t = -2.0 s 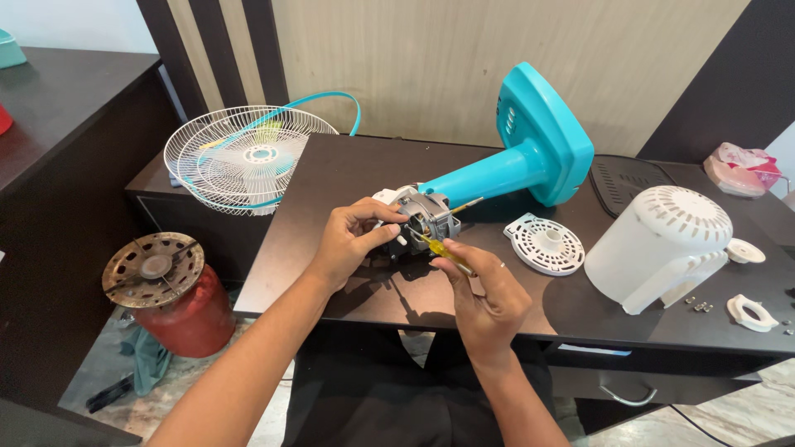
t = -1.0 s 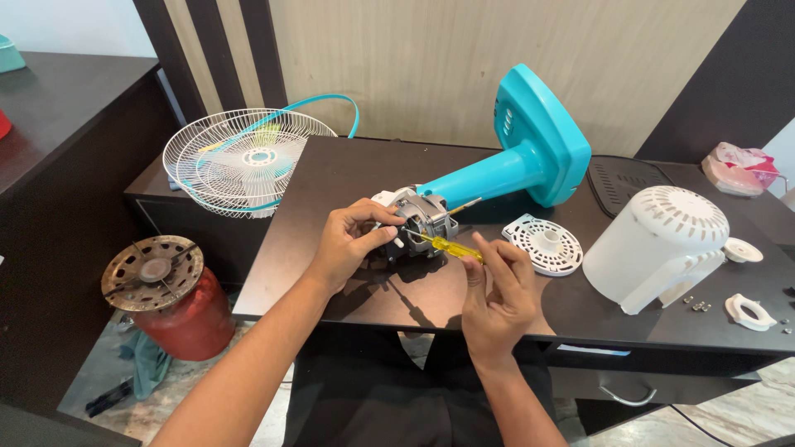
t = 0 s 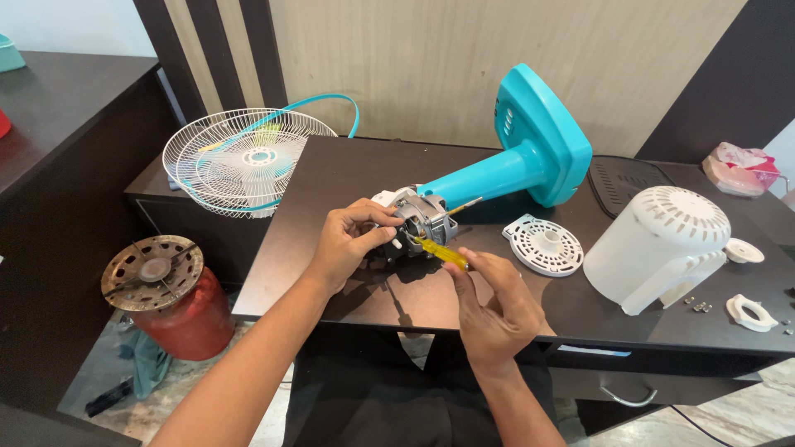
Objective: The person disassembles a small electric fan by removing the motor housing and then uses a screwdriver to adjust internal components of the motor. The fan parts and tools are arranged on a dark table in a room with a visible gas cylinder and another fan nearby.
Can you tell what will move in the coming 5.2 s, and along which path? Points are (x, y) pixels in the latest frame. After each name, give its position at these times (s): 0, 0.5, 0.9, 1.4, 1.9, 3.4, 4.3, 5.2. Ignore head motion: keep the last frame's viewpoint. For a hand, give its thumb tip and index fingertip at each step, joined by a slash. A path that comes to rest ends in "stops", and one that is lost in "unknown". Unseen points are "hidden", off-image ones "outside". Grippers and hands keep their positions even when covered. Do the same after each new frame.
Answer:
right hand: (448, 267)/(470, 249) (436, 278)/(453, 259) (443, 268)/(457, 256) (444, 270)/(454, 256) (442, 269)/(457, 256) (453, 267)/(462, 249) (445, 268)/(454, 254) (449, 266)/(457, 255)

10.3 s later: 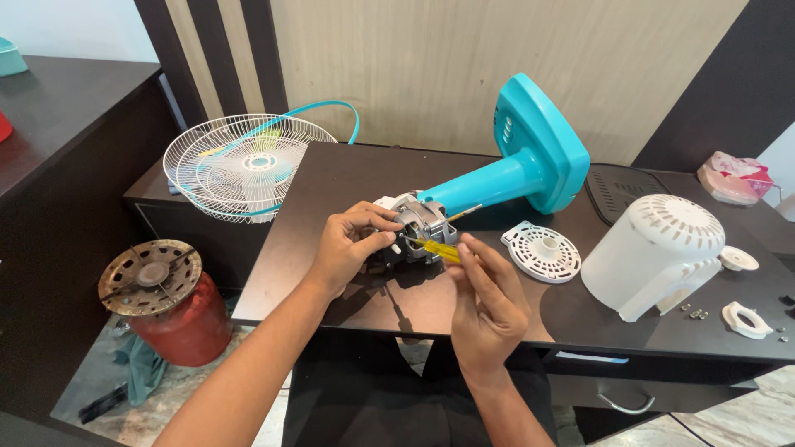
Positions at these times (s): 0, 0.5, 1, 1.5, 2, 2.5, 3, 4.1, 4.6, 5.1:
right hand: (452, 270)/(461, 248) (451, 270)/(460, 251) (450, 271)/(460, 250) (441, 271)/(452, 251) (441, 269)/(450, 260) (441, 264)/(454, 250) (442, 262)/(454, 246) (435, 268)/(449, 246) (442, 264)/(458, 243) (442, 264)/(451, 251)

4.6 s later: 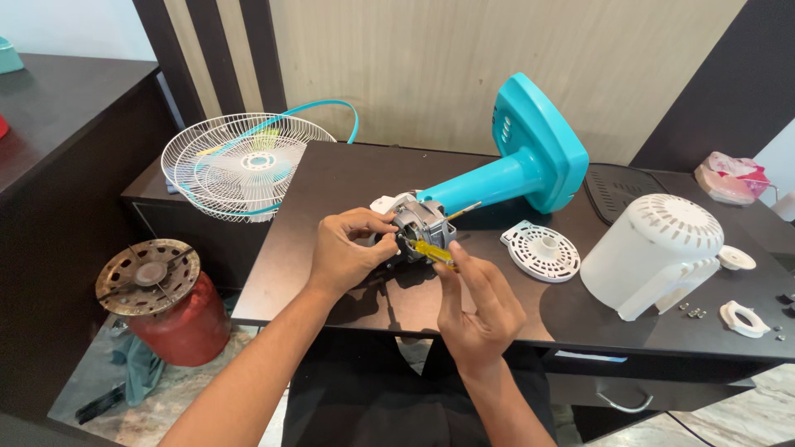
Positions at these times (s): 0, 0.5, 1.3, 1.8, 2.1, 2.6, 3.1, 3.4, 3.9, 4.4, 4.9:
right hand: (440, 264)/(457, 243) (440, 263)/(450, 250) (439, 270)/(448, 255) (435, 271)/(444, 257) (444, 269)/(449, 250) (432, 272)/(445, 252) (450, 262)/(448, 243) (445, 264)/(449, 244) (446, 266)/(446, 246) (445, 265)/(443, 253) (440, 268)/(452, 242)

